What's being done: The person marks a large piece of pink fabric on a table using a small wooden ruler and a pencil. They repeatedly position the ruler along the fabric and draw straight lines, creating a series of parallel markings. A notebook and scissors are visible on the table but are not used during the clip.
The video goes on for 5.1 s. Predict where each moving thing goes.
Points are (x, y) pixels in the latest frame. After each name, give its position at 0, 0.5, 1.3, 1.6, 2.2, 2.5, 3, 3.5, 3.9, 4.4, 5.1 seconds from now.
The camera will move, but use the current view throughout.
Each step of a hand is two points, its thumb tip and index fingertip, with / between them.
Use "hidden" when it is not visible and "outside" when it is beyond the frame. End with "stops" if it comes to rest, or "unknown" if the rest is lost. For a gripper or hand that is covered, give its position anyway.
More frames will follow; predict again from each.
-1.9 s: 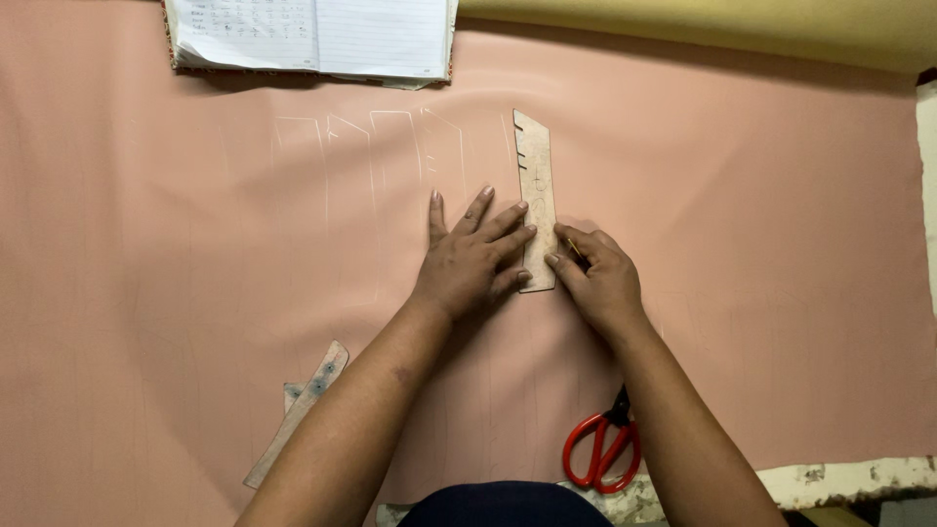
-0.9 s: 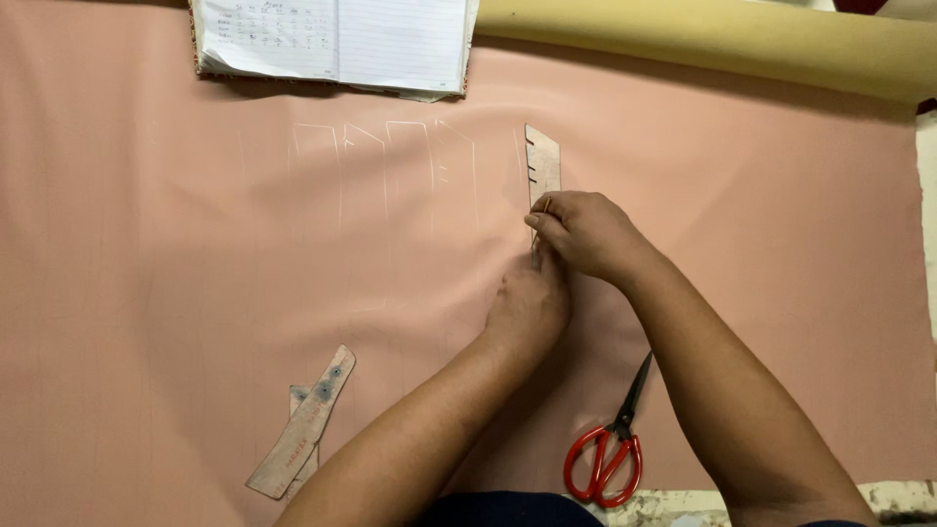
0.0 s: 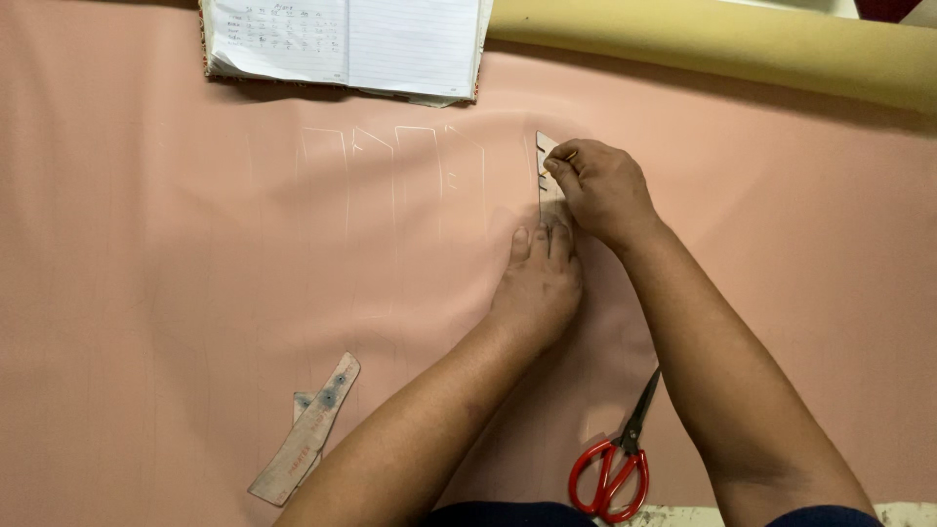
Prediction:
notched beige template ruler: (552, 214) (552, 214) (552, 214) (552, 214) (552, 214) (552, 214) (552, 214) (558, 224) (630, 240) (611, 227) (610, 228)
thin marking pencil: (553, 160) (555, 138) (590, 140) (587, 211) (578, 315) (550, 318) (592, 245) (596, 238) (670, 211) (638, 257) (640, 272)
left hand: (567, 275)/(563, 244) (562, 273)/(562, 242) (559, 272)/(561, 241) (549, 276)/(558, 253) (550, 284)/(558, 254) (548, 268)/(557, 252) (542, 288)/(554, 237) (539, 298)/(540, 201) (542, 293)/(552, 244) (549, 285)/(583, 256) (548, 275)/(583, 256)
right hand: (549, 162)/(555, 160) (548, 139)/(552, 139) (580, 135)/(585, 137) (586, 209)/(589, 205) (582, 321)/(581, 316) (555, 324)/(554, 317) (587, 246)/(581, 246) (570, 234)/(568, 231) (640, 224)/(648, 213) (621, 276)/(627, 242) (613, 293)/(618, 255)

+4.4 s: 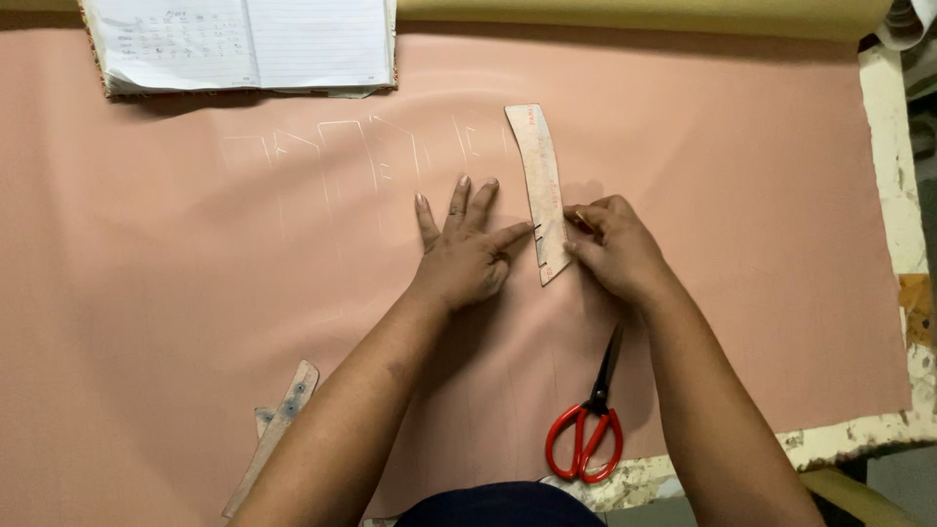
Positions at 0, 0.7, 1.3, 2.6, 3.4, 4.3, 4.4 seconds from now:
thin marking pencil: (583, 220) (586, 234) (582, 236) (581, 239) (582, 240) (548, 209) (545, 208)
left hand: (499, 260)/(530, 227) (497, 251)/(530, 227) (493, 253)/(527, 227) (497, 255)/(529, 225) (537, 276)/(525, 219) (549, 276)/(551, 255) (550, 272)/(552, 254)
right hand: (569, 241)/(571, 206) (564, 259)/(564, 221) (560, 269)/(561, 222) (560, 268)/(561, 222) (561, 266)/(562, 220) (538, 209)/(544, 209) (532, 209)/(538, 209)

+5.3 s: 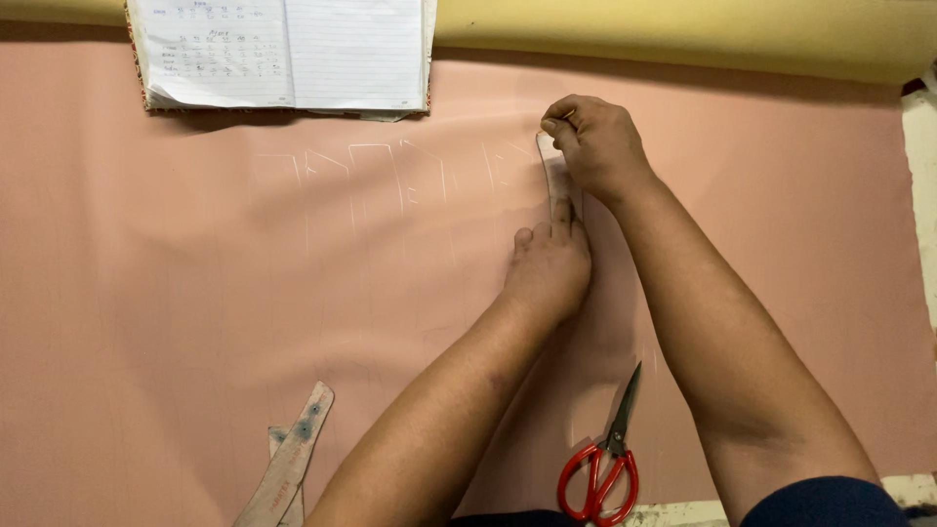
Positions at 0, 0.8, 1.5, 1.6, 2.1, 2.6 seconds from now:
thin marking pencil: (555, 123) (600, 281) (574, 323) (574, 319) (575, 296) (577, 270)
left hand: (569, 261)/(570, 233) (558, 281)/(571, 222) (559, 281)/(576, 224) (562, 256)/(580, 224) (568, 239)/(579, 230) (572, 236)/(581, 232)
right hand: (547, 124)/(549, 123) (606, 280)/(604, 278) (579, 327)/(575, 319) (579, 323)/(578, 317) (578, 297)/(577, 292) (580, 271)/(581, 265)

